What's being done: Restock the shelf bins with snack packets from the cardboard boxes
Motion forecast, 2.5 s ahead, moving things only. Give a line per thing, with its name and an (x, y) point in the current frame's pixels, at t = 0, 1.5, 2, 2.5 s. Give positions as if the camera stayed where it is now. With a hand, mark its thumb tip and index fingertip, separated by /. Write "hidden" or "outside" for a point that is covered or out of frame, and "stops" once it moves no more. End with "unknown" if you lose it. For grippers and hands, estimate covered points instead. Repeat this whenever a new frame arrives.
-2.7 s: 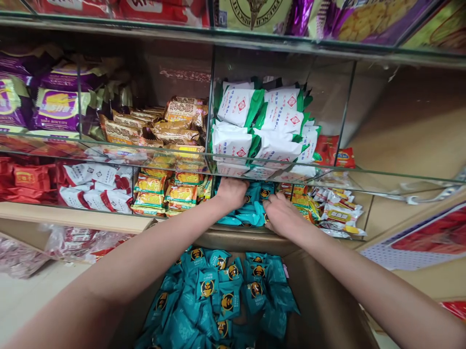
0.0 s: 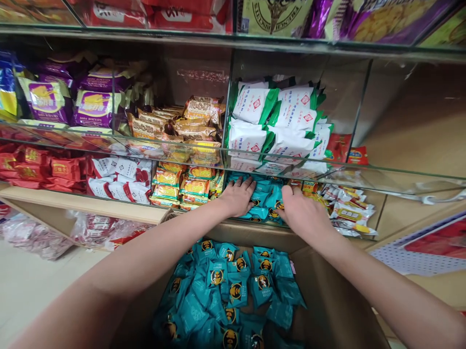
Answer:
left hand: (254, 205)/(256, 183) (269, 218)/(264, 186) (269, 218)/(264, 186) (269, 211)/(265, 187)
right hand: (280, 208)/(285, 198) (271, 193)/(267, 182) unknown

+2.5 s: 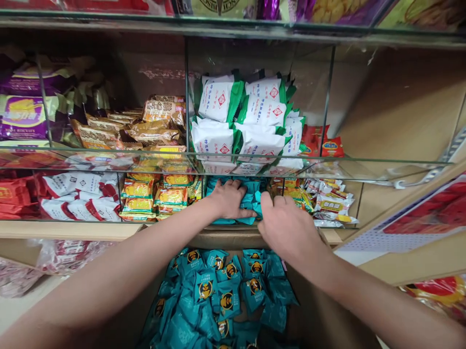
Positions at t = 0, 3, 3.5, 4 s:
bunch of teal snack packets: hidden (225, 232) (224, 234) (218, 239)
left hand: (253, 215)/(248, 189) (219, 222)/(220, 214) (219, 223)/(220, 215) (216, 225)/(218, 207)

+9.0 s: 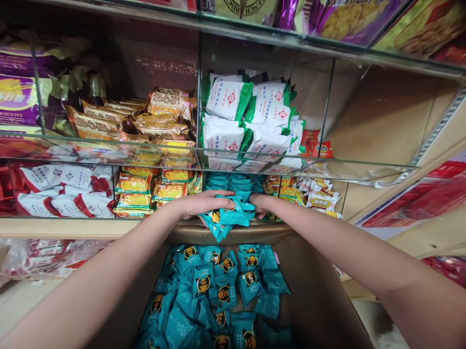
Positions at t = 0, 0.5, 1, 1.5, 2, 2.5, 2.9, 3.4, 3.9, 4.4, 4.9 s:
bunch of teal snack packets: (224, 218) (223, 217) (222, 218) (218, 223) (218, 223) (219, 223) (218, 223) (218, 223) (217, 223) (229, 247) (222, 233)
teal snack packet: hidden hidden hidden (227, 204) (260, 197) (263, 203) (261, 212) (259, 208) (262, 207) (263, 206) (264, 204)
teal snack packet: hidden hidden hidden hidden hidden hidden hidden hidden hidden (256, 207) (276, 198)
left hand: (236, 205)/(239, 194) (237, 205)/(238, 194) (237, 205)/(238, 195) (231, 207)/(231, 193) (231, 215)/(232, 198) (232, 213)/(233, 199) (231, 213)/(232, 199) (230, 212)/(232, 199) (230, 212)/(232, 198) (244, 242)/(254, 210) (237, 222)/(241, 204)

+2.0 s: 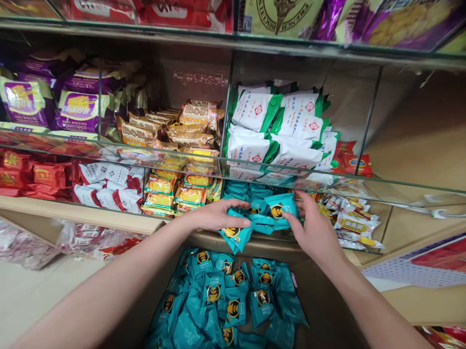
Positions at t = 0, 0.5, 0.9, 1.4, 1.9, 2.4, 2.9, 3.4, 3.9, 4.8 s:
bunch of teal snack packets: (235, 232) (236, 232) (235, 232) (235, 232) (234, 231) (246, 260) (239, 243) (240, 237) (238, 236) (245, 220)
teal snack packet: (281, 209) (284, 216) (281, 225) (279, 221) (283, 220) (284, 219) (285, 217) hidden hidden hidden
teal snack packet: hidden hidden hidden hidden hidden (278, 221) (300, 213) (271, 211) hidden hidden
left hand: (249, 225)/(251, 207) (251, 224)/(252, 208) (250, 224)/(251, 208) (249, 222)/(250, 208) (248, 222)/(251, 207) (263, 258)/(275, 224) (256, 235)/(261, 216) (254, 226)/(257, 217) (254, 224)/(257, 216) (250, 200)/(247, 201)
right hand: (285, 211)/(292, 192) (294, 213)/(291, 201) (278, 207)/(272, 210) (282, 223)/(280, 223) (294, 217)/(291, 218) (292, 219)/(289, 218) (297, 220)/(296, 205) (280, 218)/(271, 213) (283, 217)/(275, 216) (257, 222)/(260, 209)

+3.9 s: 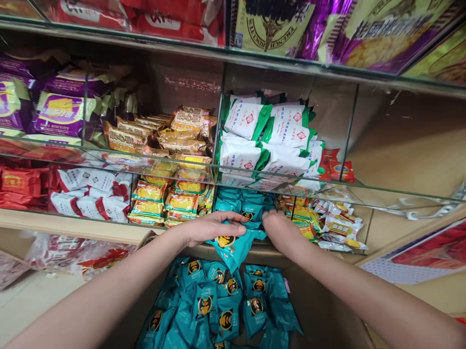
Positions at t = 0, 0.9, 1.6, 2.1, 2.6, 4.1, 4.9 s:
bunch of teal snack packets: (231, 244) (238, 227) (237, 223) (239, 224) (235, 220) hidden hidden
teal snack packet: hidden hidden (279, 217) (265, 224) (258, 224) (256, 234) (256, 234)
left hand: (246, 232)/(250, 223) (242, 207)/(240, 208) (246, 218)/(240, 211) (244, 218)/(240, 211) (235, 214)/(233, 202) (249, 223)/(257, 213) (255, 222)/(255, 197)
right hand: (274, 223)/(267, 222) (250, 229)/(252, 215) (284, 217)/(289, 210) (279, 225)/(271, 228) (273, 226)/(265, 230) (283, 212)/(277, 201) (263, 184)/(260, 174)

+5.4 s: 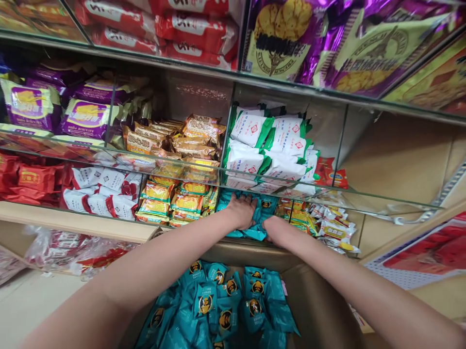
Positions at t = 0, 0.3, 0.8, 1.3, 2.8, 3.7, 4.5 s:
teal snack packet: hidden hidden hidden hidden (249, 274) (246, 245) (255, 251)
left hand: (256, 223)/(258, 200) (246, 223)/(254, 211) (237, 230)/(243, 223) (234, 230)/(245, 216) (239, 235)/(246, 216) (252, 260)/(242, 210) (246, 253)/(245, 215)
right hand: (273, 227)/(268, 235) (273, 230)/(271, 235) (260, 239)/(256, 232) (262, 232)/(260, 230) (255, 282)/(251, 263) (258, 247)/(259, 238) (265, 254)/(262, 240)

